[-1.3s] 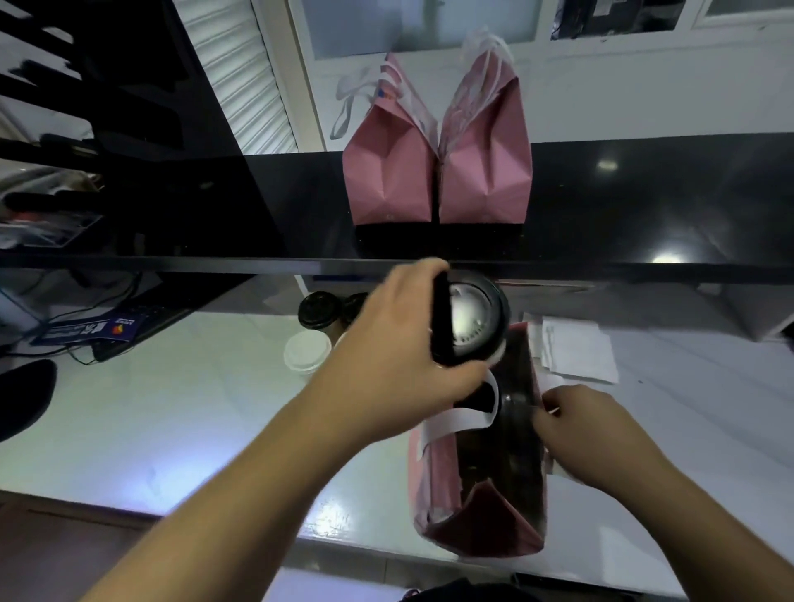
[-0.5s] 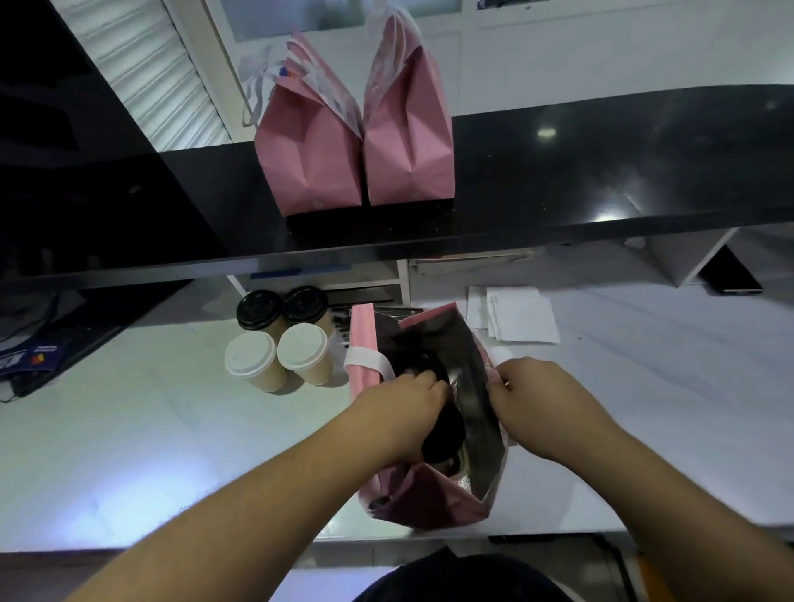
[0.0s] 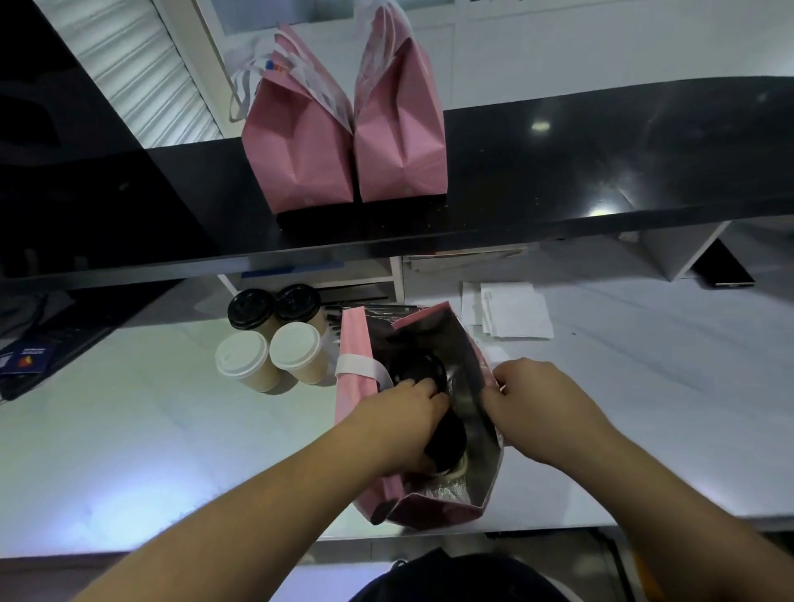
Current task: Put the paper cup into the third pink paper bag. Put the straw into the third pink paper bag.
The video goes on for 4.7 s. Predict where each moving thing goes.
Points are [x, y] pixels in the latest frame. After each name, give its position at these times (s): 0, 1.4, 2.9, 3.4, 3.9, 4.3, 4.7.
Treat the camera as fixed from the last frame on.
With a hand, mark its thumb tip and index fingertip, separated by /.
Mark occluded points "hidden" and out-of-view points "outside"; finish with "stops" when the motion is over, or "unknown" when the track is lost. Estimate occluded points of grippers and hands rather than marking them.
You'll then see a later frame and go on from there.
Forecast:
paper cup with black lid: [445, 441] [471, 393] stops
pink bag with white handles: [419, 428] [473, 389] [474, 375] stops
left hand: [432, 461]/[442, 399] [366, 360]/[371, 350] [373, 334]/[385, 328] [373, 334]/[385, 330] [379, 332]/[388, 328] [374, 334]/[385, 334] [379, 333]/[384, 334]
right hand: [491, 380]/[507, 408] [532, 350]/[548, 378] [523, 337]/[524, 361] [525, 339]/[525, 363] [524, 338]/[521, 358] [526, 338]/[523, 359] [529, 340]/[531, 364]

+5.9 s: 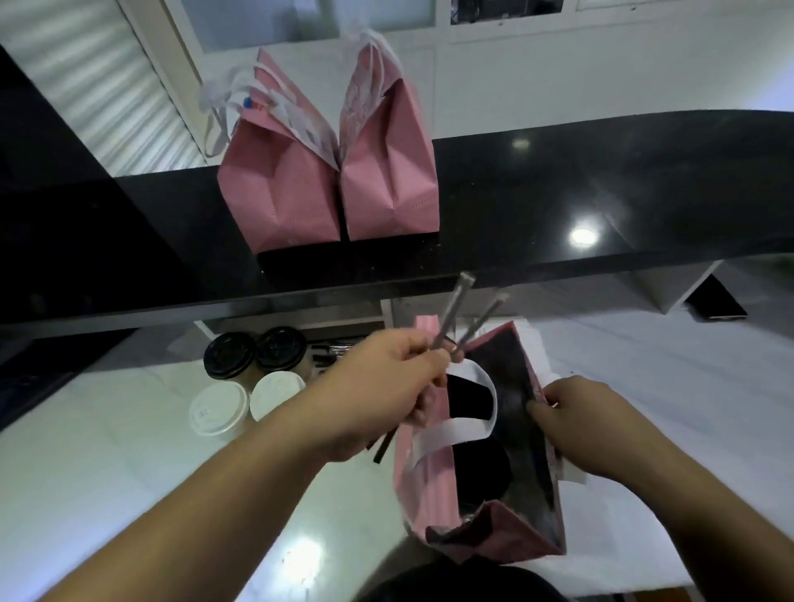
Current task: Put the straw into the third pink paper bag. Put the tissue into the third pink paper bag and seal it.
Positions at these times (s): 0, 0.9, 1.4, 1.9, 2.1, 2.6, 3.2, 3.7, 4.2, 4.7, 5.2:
pink bag with white handles: [479, 449] [484, 463] [471, 460] [464, 447] [463, 440] [463, 431] [467, 411] [465, 408] [464, 421] [458, 434] [455, 437]
wrapped black straws: [434, 351] hidden hidden [488, 498] [488, 498] hidden hidden hidden hidden hidden hidden
white tissue: [531, 341] [531, 341] [531, 341] [531, 341] [531, 341] [531, 341] [501, 340] [501, 343] [561, 329] [472, 414] [445, 443]
left hand: [436, 356]/[460, 366] [517, 421]/[523, 403] [459, 501]/[417, 477] [399, 371]/[410, 381] [400, 354]/[413, 360] [394, 353]/[412, 357] [393, 353]/[413, 350] [392, 350]/[411, 349] [395, 343]/[412, 346] [394, 330]/[411, 337] [393, 336]/[411, 343]
right hand: [534, 398]/[558, 431] [537, 410]/[562, 442] [492, 357]/[488, 327] [533, 372]/[536, 388] [539, 410]/[552, 439] [550, 356]/[542, 359] [483, 353]/[501, 350] [508, 339]/[510, 354] [583, 309]/[580, 311] [470, 376]/[460, 380] [457, 445]/[459, 450]

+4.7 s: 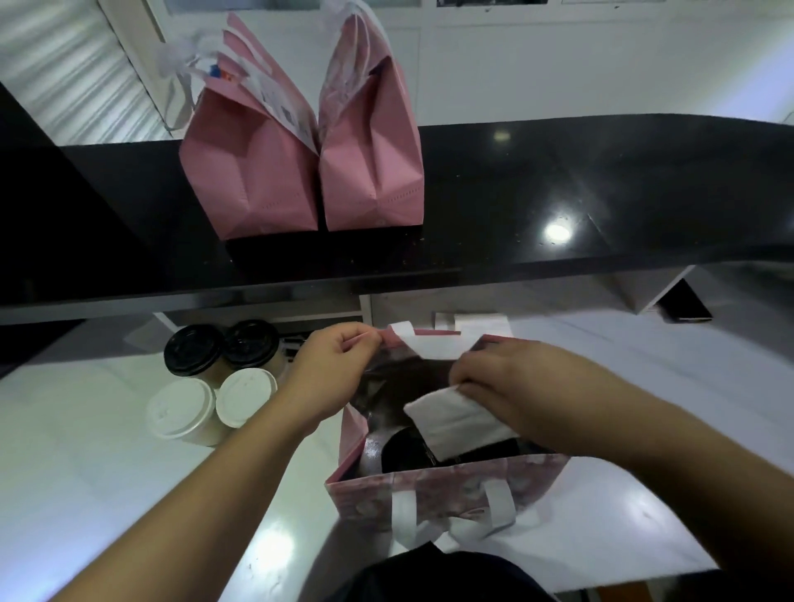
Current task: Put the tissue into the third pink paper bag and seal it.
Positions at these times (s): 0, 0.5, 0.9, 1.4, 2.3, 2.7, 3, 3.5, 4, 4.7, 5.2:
pink bag with white handles: [440, 441] [443, 442] [438, 439] [445, 452] [438, 450] [438, 454] [440, 455] stops
white tissue: [457, 421] [424, 448] [428, 439] [450, 444] hidden hidden hidden hidden hidden hidden hidden
left hand: [376, 331]/[394, 338] [375, 337]/[393, 345] [375, 340]/[390, 345] [348, 430]/[340, 416] [364, 435]/[353, 374] [356, 441]/[370, 423] [368, 443]/[375, 437] [392, 423]/[402, 410] [440, 424]/[444, 412] [380, 433]/[384, 422] [362, 417]/[383, 406]
right hand: [457, 384]/[446, 387] [439, 452]/[439, 456] [437, 431]/[436, 437] [548, 492]/[531, 429] [517, 417]/[513, 381] [521, 431]/[516, 409] [519, 432]/[522, 424] [486, 423]/[480, 416] [483, 428]/[482, 428] [528, 426]/[522, 419] [523, 450]/[499, 407]

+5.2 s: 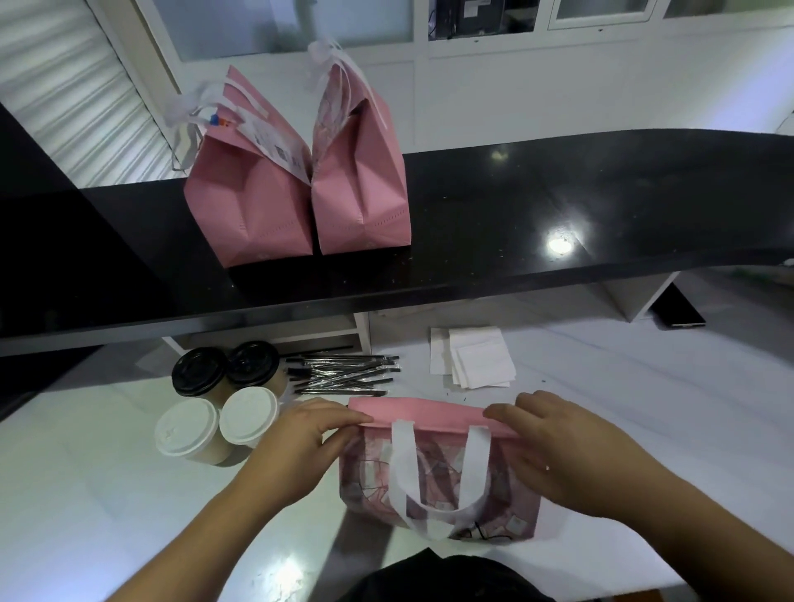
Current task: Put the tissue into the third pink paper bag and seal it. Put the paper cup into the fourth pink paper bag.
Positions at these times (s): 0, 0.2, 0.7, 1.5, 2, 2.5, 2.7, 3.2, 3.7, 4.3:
pink bag with white handles: [439, 467] [439, 465] [542, 383] [455, 156] [454, 155] [457, 165] stops
left hand: [354, 428]/[373, 418] [362, 415]/[379, 408] [394, 328]/[399, 310] [447, 216]/[431, 182] [433, 229]/[412, 198] [471, 340]/[461, 302] [540, 414]/[526, 366] outside unknown
right hand: [505, 455]/[482, 415] [502, 469]/[485, 442] [612, 289]/[624, 308] [492, 89]/[489, 100] [476, 87]/[498, 107] [526, 344]/[546, 332] [590, 439]/[616, 420] outside unknown

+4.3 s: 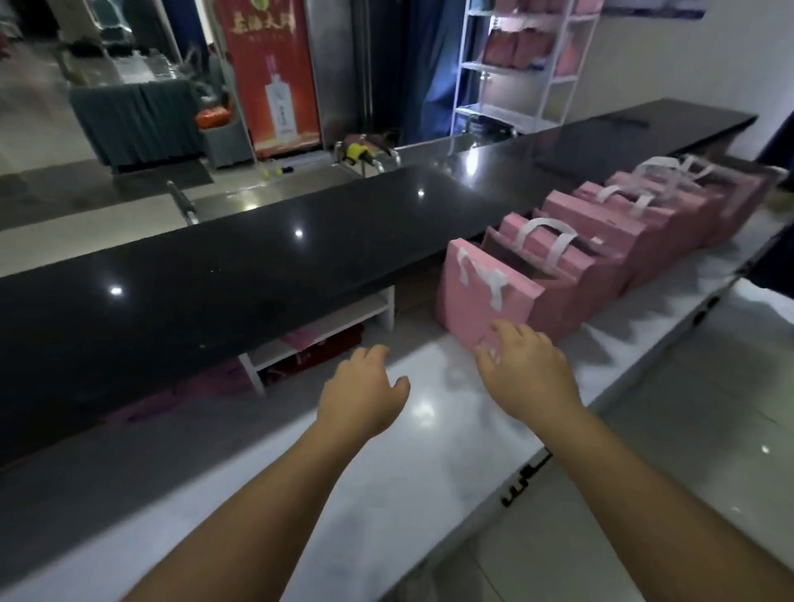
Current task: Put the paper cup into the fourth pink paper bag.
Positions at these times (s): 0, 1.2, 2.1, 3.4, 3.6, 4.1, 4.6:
pink bag with white handles: [499, 298] [497, 303] outside hidden hidden hidden hidden
left hand: [403, 373]/[385, 343] [471, 271]/[462, 273] outside unknown
right hand: [483, 350]/[498, 329] [520, 260]/[516, 259] outside unknown

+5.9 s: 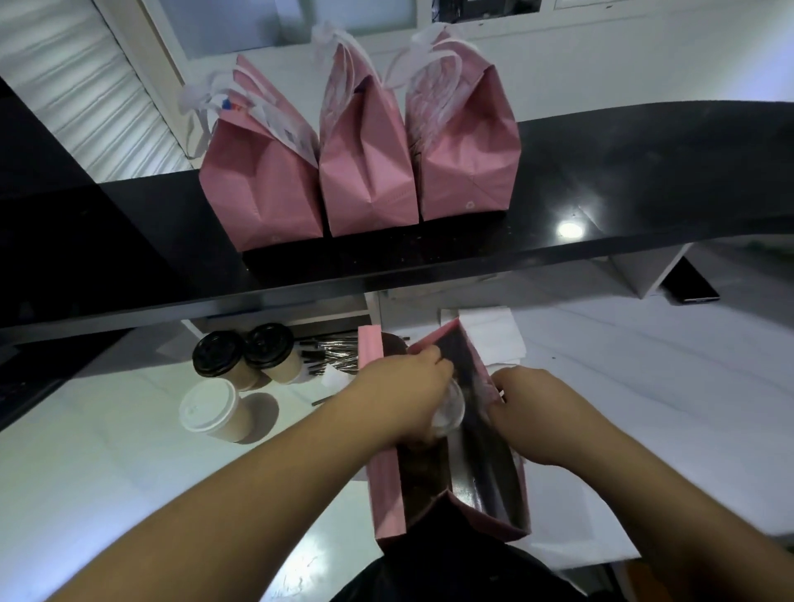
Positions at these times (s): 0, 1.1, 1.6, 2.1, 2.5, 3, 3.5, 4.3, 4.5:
paper cup with white lid: [442, 407] [427, 417] [440, 416] [431, 415] stops
paper cup with white lid: [216, 411] [216, 411] [216, 411] [216, 411] [220, 397] [228, 402] [403, 356] [449, 463] [447, 478]
left hand: [434, 426]/[444, 371] [409, 427]/[420, 381] [418, 433]/[437, 374] [388, 319]/[390, 311] [255, 396]/[209, 376] [241, 416]/[207, 383] [416, 403]/[399, 294] [446, 478]/[462, 425] [423, 470]/[460, 439]
right hand: [492, 388]/[498, 411] [486, 376]/[495, 405] [481, 389]/[495, 416] [485, 387]/[492, 416] [478, 390]/[486, 416] [481, 391]/[488, 413] [478, 393]/[489, 418] [505, 402]/[517, 429] [507, 406]/[521, 431]

